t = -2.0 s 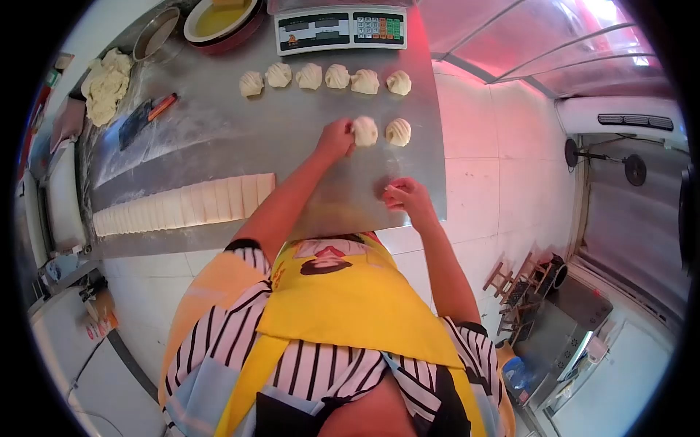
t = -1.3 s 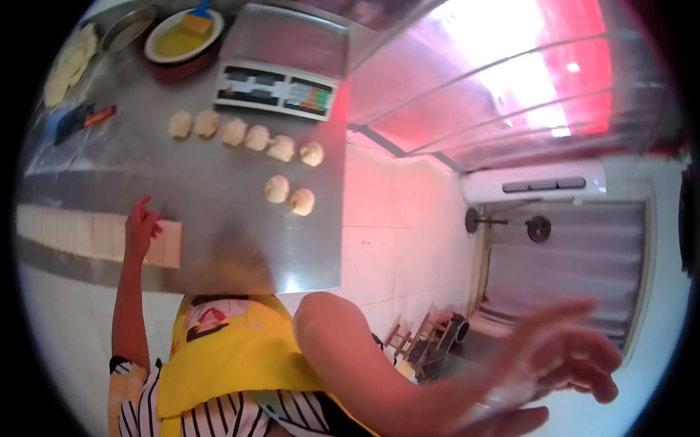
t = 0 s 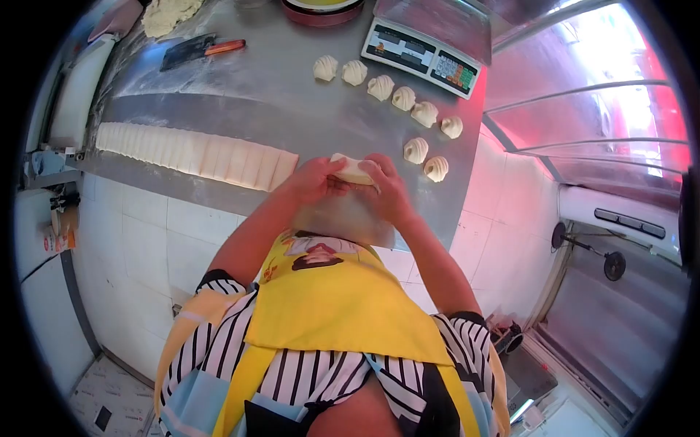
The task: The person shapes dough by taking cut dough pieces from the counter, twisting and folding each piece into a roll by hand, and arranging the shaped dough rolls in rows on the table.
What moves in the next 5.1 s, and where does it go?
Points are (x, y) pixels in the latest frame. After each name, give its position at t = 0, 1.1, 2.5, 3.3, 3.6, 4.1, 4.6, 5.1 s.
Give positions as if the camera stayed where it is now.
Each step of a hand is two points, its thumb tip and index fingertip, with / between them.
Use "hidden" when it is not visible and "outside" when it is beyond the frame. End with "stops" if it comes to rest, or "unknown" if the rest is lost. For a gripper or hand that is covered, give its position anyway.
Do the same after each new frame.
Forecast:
white dough piece: (352, 169) (372, 183) (366, 183) (395, 139) stops
white dough piece: (283, 173) (283, 173) (283, 173) (277, 175) (308, 158) (352, 162) (356, 179) (361, 182)
left hand: (343, 161)/(349, 167) (368, 179)/(369, 171) (359, 173)/(359, 165) (265, 143)/(266, 135) (275, 139)/(301, 150) (341, 152)/(345, 160) (350, 171)/(350, 169) (352, 178)/(352, 169)
right hand: (359, 185)/(367, 165) (381, 164)/(369, 176) (373, 185)/(379, 178) (280, 168)/(288, 151) (315, 152)/(322, 140) (366, 177)/(368, 156) (364, 192)/(362, 173) (367, 164)/(355, 170)

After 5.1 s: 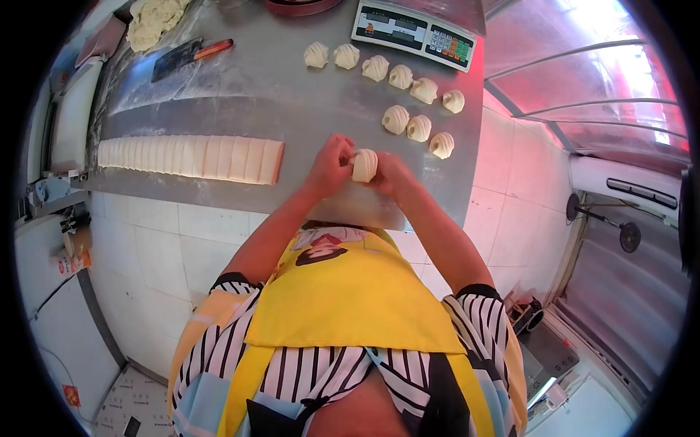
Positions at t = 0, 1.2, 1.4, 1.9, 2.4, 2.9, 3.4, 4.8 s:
white dough piece: (364, 165) (352, 164) (351, 166) (370, 109) stops
white dough piece: (271, 162) (271, 162) (271, 162) (271, 162) (267, 164) (313, 148) (346, 173) (324, 166)
left hand: (354, 162)/(354, 153) (344, 161)/(340, 152) (343, 164)/(339, 158) (360, 108)/(359, 100) (246, 127)/(246, 118) (289, 136)/(302, 141) (336, 163)/(335, 150) (314, 162)/(314, 153)
right hand: (368, 146)/(357, 154) (361, 171)/(364, 162) (364, 167)/(368, 157) (385, 152)/(387, 147) (268, 155)/(273, 141) (311, 157)/(322, 139) (347, 174)/(347, 160) (330, 171)/(335, 162)

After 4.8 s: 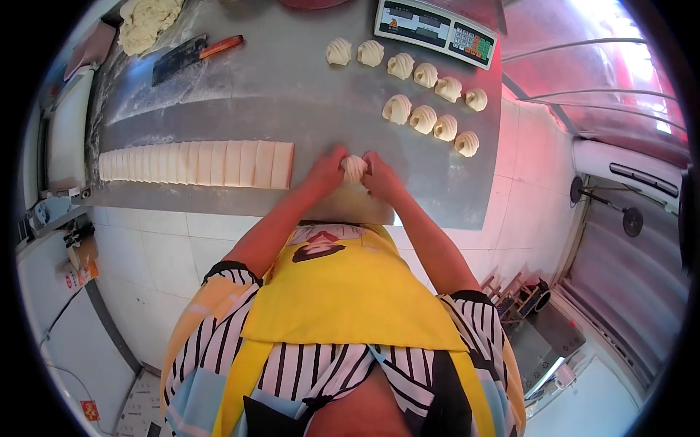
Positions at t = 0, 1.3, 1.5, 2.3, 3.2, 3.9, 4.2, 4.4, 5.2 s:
white dough piece: (353, 168) (368, 99) stops
white dough piece: (282, 165) (282, 165) (282, 165) (327, 149) (341, 159) (336, 158) (335, 166) (336, 164) (341, 93)
left hand: (345, 165)/(343, 155) (336, 104)/(330, 85) (262, 120)/(258, 107) (313, 145)/(319, 146) (334, 169)/(337, 156) (326, 157)/(323, 148) (327, 168)/(325, 159) (326, 168)/(325, 158) (319, 97)/(316, 83)
right hand: (362, 173)/(366, 164) (353, 155)/(358, 151) (291, 152)/(300, 133) (331, 166)/(337, 142) (341, 140)/(336, 138) (342, 157)/(341, 159) (345, 168)/(346, 158) (343, 166)/(346, 155) (347, 154)/(350, 152)

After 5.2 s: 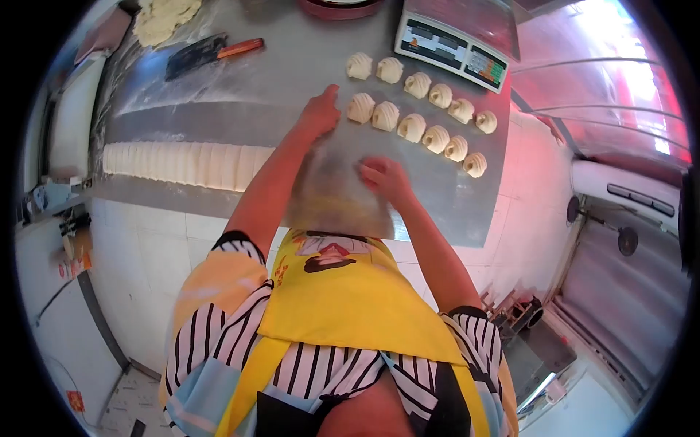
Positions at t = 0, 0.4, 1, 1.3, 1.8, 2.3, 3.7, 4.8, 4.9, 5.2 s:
white dough piece: (273, 177) (270, 179) (342, 159) (339, 166) (307, 202) (267, 209) (354, 168) (344, 182) stops
small dough scrap: hidden hidden hidden hidden hidden (278, 87) (152, 78) stops
left hand: (337, 110)/(334, 95) (255, 143)/(257, 132) (330, 158)/(336, 155) (342, 158)/(352, 154) (302, 172)/(322, 187) (267, 203)/(278, 196) (348, 184)/(350, 173) (338, 183)/(338, 171) (339, 188)/(338, 176) (336, 189)/(336, 179)
right hand: (363, 169)/(365, 167) (274, 170)/(278, 151) (350, 160)/(357, 152) (351, 178)/(357, 167) (322, 191)/(309, 179) (266, 94)/(266, 80) (362, 168)/(360, 156) (355, 184)/(357, 184) stops

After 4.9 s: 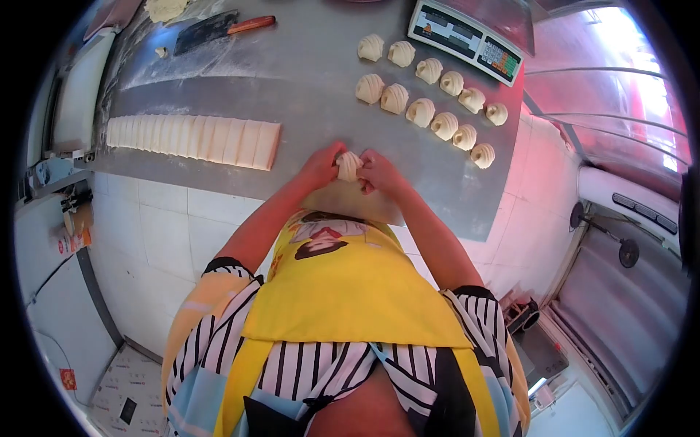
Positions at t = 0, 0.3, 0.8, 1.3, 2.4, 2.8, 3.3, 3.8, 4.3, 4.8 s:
white dough piece: (349, 166) (349, 164) (348, 164) (344, 80) stops
white dough piece: (267, 146) (267, 146) (267, 146) hidden (339, 140) (353, 159) (359, 162) (351, 151) (348, 161) (350, 158)
left hand: (343, 168)/(342, 156) (340, 168)/(340, 159) (337, 162)/(333, 152) (335, 82)/(334, 76) (323, 129)/(333, 138) (343, 143)/(344, 136) (350, 172)/(355, 162) (346, 155)/(349, 145) (339, 162)/(338, 153) (339, 161)/(342, 151)
right hand: (357, 170)/(359, 167) (358, 169)/(362, 163) (364, 162)/(365, 155) (358, 141)/(359, 139) (341, 162)/(348, 141) (353, 176)/(353, 154) (364, 146)/(358, 149) (364, 143)/(354, 150) (358, 165)/(364, 152) (363, 158)/(365, 152)

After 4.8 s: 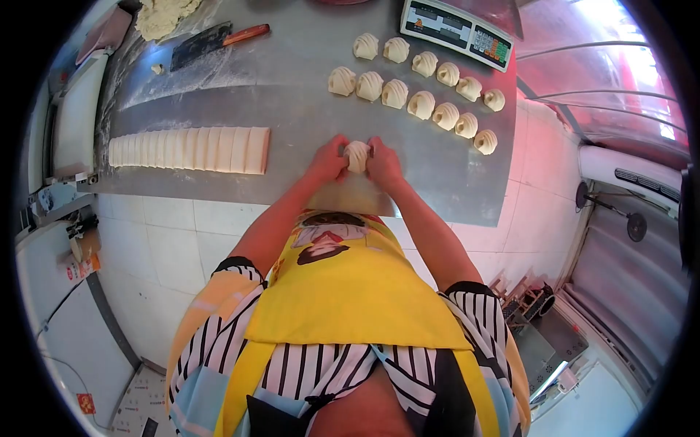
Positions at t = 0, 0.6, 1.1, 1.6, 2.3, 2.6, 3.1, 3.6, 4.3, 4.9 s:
white dough piece: (357, 156) (385, 137) stops
white dough piece: (257, 151) (257, 151) (257, 151) (258, 127) (272, 156) (253, 166) (222, 137) (268, 124) (295, 120) (312, 144)
left hand: (347, 159)/(348, 149) (372, 133)/(369, 123) (223, 134)/(223, 129) (206, 112)/(243, 115) (258, 123)/(277, 146) (244, 131)/(260, 150) (197, 128)/(213, 120) (251, 116)/(259, 119) (281, 137)/(288, 124) (295, 144)/(300, 134)
right hand: (369, 155)/(371, 149) (394, 135)/(398, 133) (273, 146)/(283, 130) (251, 118)/(260, 106) (277, 130)/(274, 125) (260, 151)/(252, 140) (227, 74)/(238, 60) (265, 133)/(261, 109) (287, 121)/(288, 112) (310, 129)/(308, 138)

